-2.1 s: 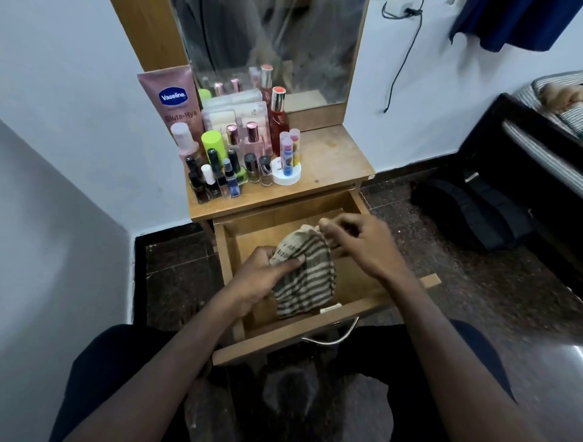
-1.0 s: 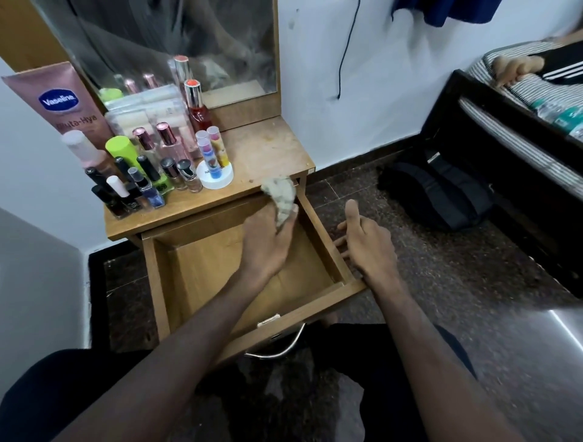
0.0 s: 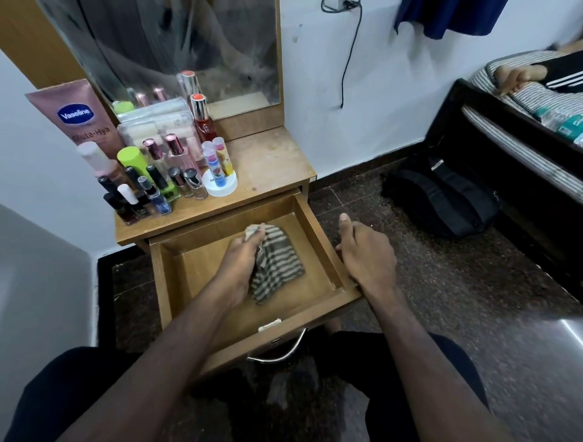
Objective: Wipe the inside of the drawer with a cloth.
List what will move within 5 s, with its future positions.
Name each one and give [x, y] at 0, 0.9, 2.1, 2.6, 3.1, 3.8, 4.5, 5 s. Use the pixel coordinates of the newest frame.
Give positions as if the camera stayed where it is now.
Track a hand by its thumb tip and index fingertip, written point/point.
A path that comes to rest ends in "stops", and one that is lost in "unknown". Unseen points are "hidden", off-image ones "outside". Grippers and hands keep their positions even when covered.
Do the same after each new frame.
checked cloth: [273, 262] [282, 277] [177, 267] [115, 273] [209, 224] [147, 305] [218, 309] [189, 274]
left hand: [265, 230]/[273, 239] [307, 253]/[309, 259] [146, 258]/[161, 264] [145, 258]/[157, 260] [147, 259]/[157, 264] stops
right hand: [345, 212]/[340, 241] [309, 218]/[309, 214] [174, 269]/[176, 264] [170, 253]/[179, 247] [290, 205]/[300, 200] [185, 290]/[186, 280] [254, 258]/[261, 274] [248, 262]/[250, 249]

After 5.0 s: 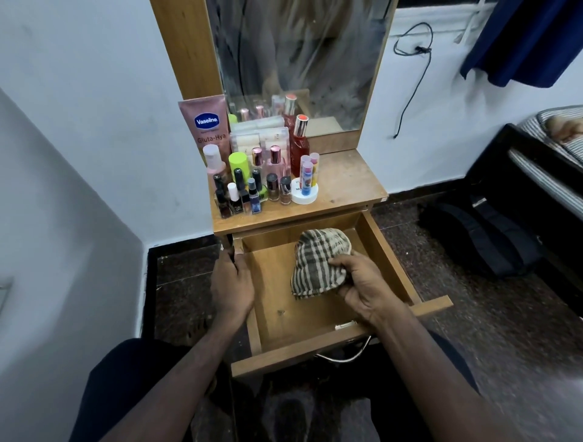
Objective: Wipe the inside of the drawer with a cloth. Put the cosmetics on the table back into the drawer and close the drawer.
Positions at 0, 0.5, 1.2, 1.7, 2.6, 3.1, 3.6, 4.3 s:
checked cloth: [320, 262] [362, 136] [338, 164] [331, 169] stops
pink Vaseline tube: [209, 128] [209, 128] [209, 128] [209, 128] [202, 119] [251, 171] [281, 279] [274, 283]
left hand: [237, 249]/[240, 256] [235, 250]/[242, 256] [235, 249]/[242, 253] [234, 246]/[241, 251] [202, 238]/[212, 238] [220, 250]/[228, 245] [252, 256]/[255, 251] [259, 258]/[259, 263]
right hand: [327, 265]/[325, 254] [367, 162]/[357, 148] [329, 176]/[324, 158] [299, 117]/[304, 116] [211, 74]/[213, 68] [266, 97]/[273, 97] [297, 240]/[299, 239] [263, 302]/[263, 262]

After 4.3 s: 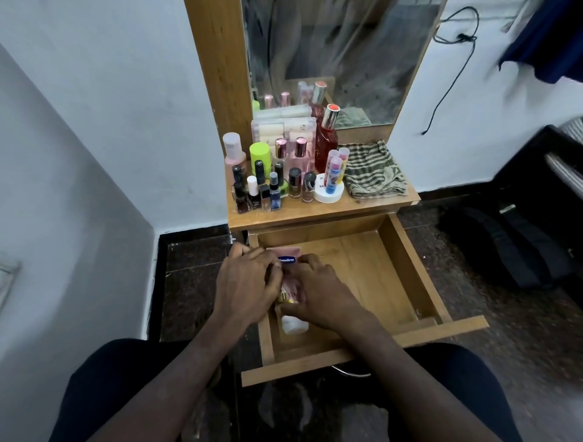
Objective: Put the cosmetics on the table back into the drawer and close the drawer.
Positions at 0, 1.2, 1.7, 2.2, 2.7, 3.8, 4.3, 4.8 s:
pink Vaseline tube: [290, 287] hidden [382, 267] stops
clear plastic cosmetics case: [284, 132] [284, 132] [284, 132] [297, 130] [299, 130] [323, 183] [313, 264] [301, 264]
left hand: [276, 260]/[275, 265] [283, 256]/[278, 266] [249, 101]/[249, 90] [277, 117]/[283, 116] [283, 118]/[287, 109] [299, 148]/[291, 133] [304, 283]/[286, 245] [289, 284]/[281, 258]
right hand: [278, 307]/[280, 264] [353, 240]/[358, 234] [332, 102]/[338, 94] [319, 123]/[335, 107] [322, 111]/[340, 90] [365, 174]/[355, 168] [335, 258]/[337, 255] [322, 263]/[316, 255]

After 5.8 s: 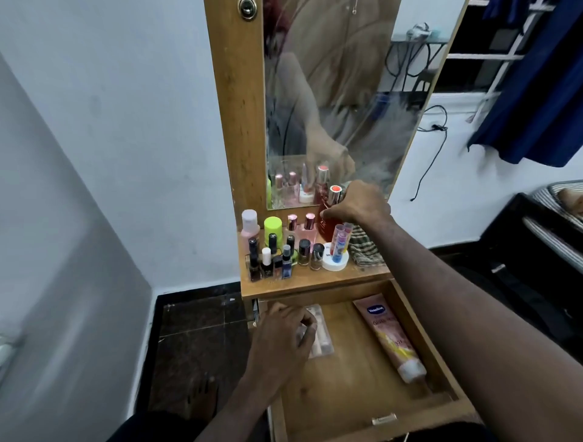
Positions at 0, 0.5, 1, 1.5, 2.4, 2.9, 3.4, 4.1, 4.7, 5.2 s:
red perfume bottle: [330, 219] [345, 181] [347, 280] [312, 325] [305, 321] [288, 323] stops
pink bottle with pale cap: [250, 228] [250, 228] [250, 228] [250, 228] [250, 228] [250, 228] [236, 212] [265, 221] [348, 338] [343, 331]
lime green roll-on bottle: [273, 229] [273, 229] [273, 229] [273, 229] [273, 229] [273, 229] [263, 230] [304, 191] [369, 340] [363, 331]
left hand: [312, 324]/[311, 324] [309, 328]/[308, 327] [309, 327]/[312, 324] [331, 341]/[307, 300] [313, 335]/[312, 308] [252, 211]/[241, 195] [239, 207]/[233, 194] [266, 212]/[256, 185] [350, 319]/[347, 303] [349, 302]/[339, 305]
right hand: [319, 213]/[345, 204] [342, 174]/[358, 177] [352, 273]/[363, 275] [313, 324]/[326, 314] [315, 324]/[335, 312] [277, 222]/[269, 213] [268, 226]/[262, 214] [312, 179]/[308, 162] [367, 315]/[372, 316] [354, 308]/[356, 303]

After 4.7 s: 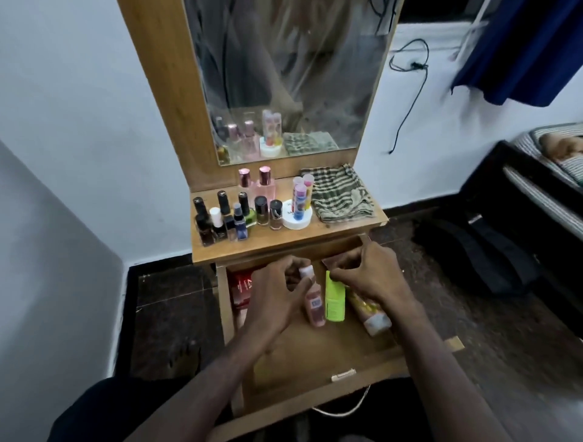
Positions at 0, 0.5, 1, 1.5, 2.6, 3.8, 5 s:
pink bottle with pale cap: [312, 297] [310, 290] [314, 297] [317, 296] [318, 294] [313, 297] [303, 283]
lime green roll-on bottle: [335, 297] [331, 289] [330, 286] [324, 274] stops
clear perfume bottle with rose cap: [245, 183] [245, 183] [245, 183] [245, 183] [245, 183] [245, 183] [236, 171]
left hand: [313, 277]/[311, 261] [315, 260]/[305, 264] [321, 315]/[308, 262] [331, 313]/[309, 259] [333, 311]/[310, 255] [329, 316]/[311, 253] [251, 175]/[247, 154]
right hand: [333, 273]/[338, 273] [322, 267]/[324, 260] [341, 307]/[330, 271] [328, 297]/[322, 260] [326, 294]/[339, 293] [324, 291]/[326, 268] [265, 181]/[271, 171]

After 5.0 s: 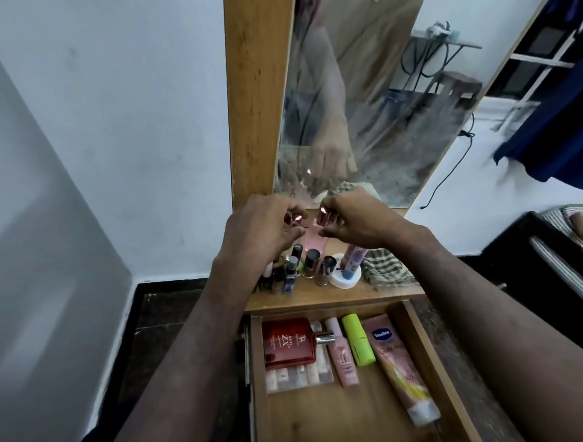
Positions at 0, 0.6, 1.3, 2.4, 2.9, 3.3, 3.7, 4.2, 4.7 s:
clear perfume bottle with rose cap: [293, 221] [297, 223] [363, 314] [371, 422] [378, 420] stops
pink perfume bottle with rose cap: [316, 233] [328, 212] [410, 312] [398, 423] [406, 426] stops
left hand: [308, 228]/[306, 205] [307, 211]/[293, 197] [375, 309]/[362, 275] [372, 423]/[378, 386] [375, 420]/[367, 385] [369, 382]/[362, 368] [332, 318]/[329, 309] [247, 246]/[249, 233] [251, 248]/[253, 232]
right hand: [317, 233]/[324, 224] [328, 208]/[339, 199] [413, 301]/[428, 266] [391, 388]/[387, 373] [387, 388]/[387, 378] [372, 371]/[369, 353] [357, 355]/[354, 339] [297, 247]/[293, 241] [273, 240]/[267, 233]

